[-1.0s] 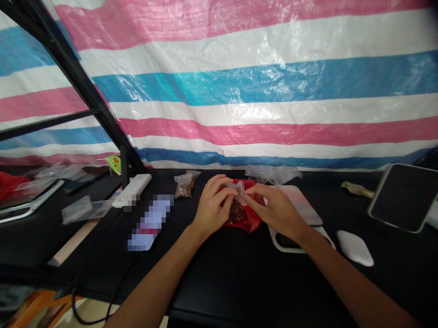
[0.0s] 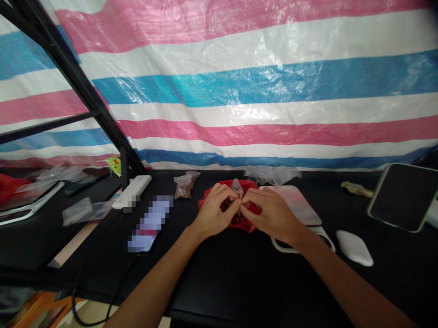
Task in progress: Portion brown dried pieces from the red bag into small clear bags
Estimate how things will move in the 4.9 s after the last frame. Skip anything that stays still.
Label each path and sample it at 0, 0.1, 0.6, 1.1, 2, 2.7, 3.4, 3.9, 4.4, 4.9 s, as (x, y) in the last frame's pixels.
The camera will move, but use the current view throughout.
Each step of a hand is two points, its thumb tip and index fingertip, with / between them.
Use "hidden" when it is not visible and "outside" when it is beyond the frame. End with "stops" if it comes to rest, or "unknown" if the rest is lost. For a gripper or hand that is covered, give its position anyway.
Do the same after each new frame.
red plastic bag of brown dried pieces: (238, 215) (238, 215) (238, 215) (238, 215) (238, 215) (238, 215) (238, 215) (234, 206) (228, 203) (229, 203)
small clear zip bag: (237, 191) (236, 191) (234, 192) (236, 187) (234, 189) (238, 186) (239, 179) (234, 190) (242, 183) (244, 182)
left hand: (241, 201)/(239, 204) (239, 200)/(238, 205) (237, 201)/(235, 208) (230, 192)/(233, 199) (237, 200)/(233, 185) (230, 194)/(236, 186) (224, 187)/(219, 177) (218, 208)/(220, 187) (207, 187)/(209, 186) (212, 181)/(208, 174)
right hand: (241, 205)/(244, 210) (239, 206)/(243, 210) (244, 204)/(246, 210) (245, 191)/(243, 174) (241, 200)/(233, 179) (255, 206)/(239, 174) (251, 198)/(244, 168) (256, 207)/(236, 179) (258, 192)/(244, 170) (258, 185)/(251, 171)

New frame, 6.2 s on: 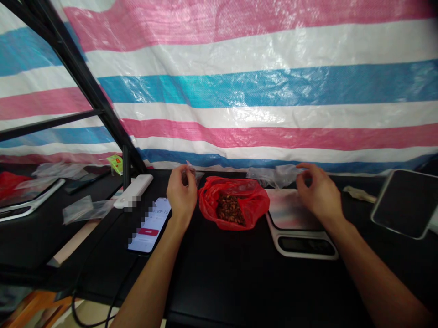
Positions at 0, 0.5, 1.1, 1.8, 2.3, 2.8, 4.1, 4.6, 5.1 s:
small clear zip bag: (286, 175) (277, 178) (280, 179) (279, 179) (245, 190) (243, 193) (284, 172) (282, 180) (285, 181)
small clear zip bag: (188, 175) (191, 173) (243, 192) (229, 189) (222, 188) (227, 194) (213, 183) (225, 186) (230, 191)
left hand: (189, 171)/(190, 167) (193, 171)/(193, 167) (235, 203)/(247, 200) (217, 189)/(227, 186) (214, 186)/(222, 184) (244, 208)/(233, 177) (214, 182)/(219, 175) (225, 185)/(228, 187) (232, 190)/(234, 193)
right hand: (302, 176)/(298, 166) (286, 181)/(284, 174) (247, 206)/(241, 194) (285, 184)/(292, 176) (262, 194)/(251, 185) (255, 200)/(244, 192) (308, 171)/(304, 165) (296, 184)/(290, 180) (286, 180)/(275, 176)

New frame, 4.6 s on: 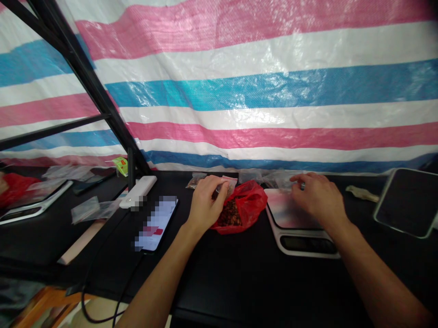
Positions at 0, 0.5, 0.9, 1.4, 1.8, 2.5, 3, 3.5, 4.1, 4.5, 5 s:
small clear zip bag: (227, 185) (232, 190) (240, 201) (240, 197) (237, 190) (241, 193) (240, 193) (240, 194) (243, 193) stops
left hand: (227, 185)/(229, 186) (234, 189)/(236, 192) (241, 198)/(243, 195) (240, 199)/(238, 195) (239, 196)/(236, 197) (248, 199)/(246, 202) (245, 199)/(244, 203) (244, 198)/(244, 204) (246, 201)/(246, 203) (242, 197)/(242, 204) (246, 200)/(242, 204)
right hand: (297, 184)/(291, 180) (287, 180)/(276, 176) (252, 201)/(246, 201) (251, 198)/(250, 199) (251, 197)/(251, 199) (246, 206)/(245, 207) (244, 204)/(246, 209) (244, 204)/(244, 207) (245, 203)/(246, 204) (245, 205)/(244, 204) (246, 204)/(242, 205)

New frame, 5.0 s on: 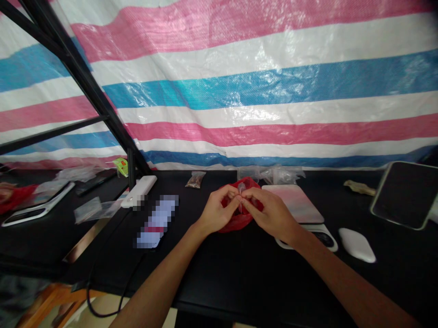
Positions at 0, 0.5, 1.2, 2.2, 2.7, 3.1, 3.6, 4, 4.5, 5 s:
red plastic bag of brown dried pieces: (237, 217) (237, 217) (239, 207) stops
small clear zip bag: (241, 192) (240, 194) (237, 191) (238, 193) (236, 193) (240, 191) (241, 188) (252, 179) (272, 174) hidden
small clear zip bag: (196, 179) (196, 179) (196, 179) (196, 179) (196, 179) (196, 179) (196, 179) (196, 179) (197, 180) (208, 168)
left hand: (243, 196)/(240, 200) (237, 200)/(237, 204) (229, 192)/(233, 194) (227, 199)/(233, 177) (240, 203)/(237, 178) (243, 204)/(241, 189) (243, 204)/(241, 182) (228, 185)/(225, 170) (203, 187)/(199, 179) (207, 177)/(204, 166)
right hand: (243, 200)/(240, 201) (246, 200)/(250, 206) (257, 193)/(258, 193) (252, 189)/(250, 187) (246, 195)/(248, 195) (251, 192)/(247, 190) (254, 191)/(250, 190) (266, 180)/(265, 177) (286, 175)/(284, 169) (277, 174)/(273, 167)

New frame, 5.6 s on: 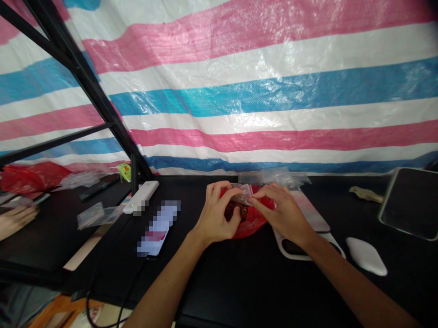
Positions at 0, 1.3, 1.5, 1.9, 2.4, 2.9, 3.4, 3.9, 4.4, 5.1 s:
red plastic bag of brown dried pieces: (245, 216) (245, 216) (245, 216) (245, 216) (245, 216) (245, 216) (245, 216) (245, 216) (242, 212) (225, 209)
small clear zip bag: (242, 194) (241, 202) (238, 196) (247, 194) (245, 194) (243, 193) (244, 193) (264, 177) (261, 179) (260, 180)
left hand: (236, 206)/(241, 192) (237, 208)/(236, 215) (234, 206)/(237, 212) (232, 204)/(241, 204) (248, 212)/(244, 191) (248, 209)/(244, 193) (244, 205)/(241, 191) (229, 191)/(222, 178) (225, 196)/(225, 191) (218, 194)/(225, 188)
right hand: (251, 199)/(253, 204) (254, 204)/(257, 210) (251, 200)/(247, 189) (250, 197)/(252, 182) (249, 200)/(251, 181) (253, 198)/(248, 186) (259, 195)/(254, 194) (278, 179)/(279, 177) (274, 182)/(276, 177) (243, 221)/(234, 203)

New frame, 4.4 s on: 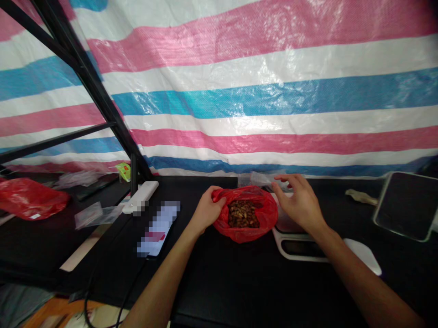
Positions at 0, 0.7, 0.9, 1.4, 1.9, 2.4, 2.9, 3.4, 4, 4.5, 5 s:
red plastic bag of brown dried pieces: (244, 213) (227, 210) (226, 209) (219, 203) (218, 207) stops
small clear zip bag: hidden hidden hidden hidden hidden hidden hidden hidden (265, 182) (293, 195) (236, 184)
small clear zip bag: (262, 180) (261, 182) (261, 182) (264, 184) (262, 187) (233, 200) (219, 194) (243, 212) (222, 204) (229, 237) (218, 184)
left hand: (227, 197)/(226, 192) (220, 195)/(227, 189) (209, 188)/(212, 181) (245, 212)/(254, 210) (230, 192)/(233, 185) (238, 192)/(233, 187) (228, 189)/(223, 187) (252, 212)/(246, 199) (227, 200)/(223, 194) (223, 239)/(221, 224) (220, 188)/(212, 178)
right hand: (275, 184)/(276, 180) (244, 222)/(235, 204) (245, 217)/(239, 202) (273, 191)/(271, 180) (269, 189)/(270, 187) (273, 186)/(271, 187) (285, 191)/(297, 197) (265, 191)/(263, 187) (266, 184)/(265, 174) (297, 200)/(296, 190) (235, 190)/(226, 180)

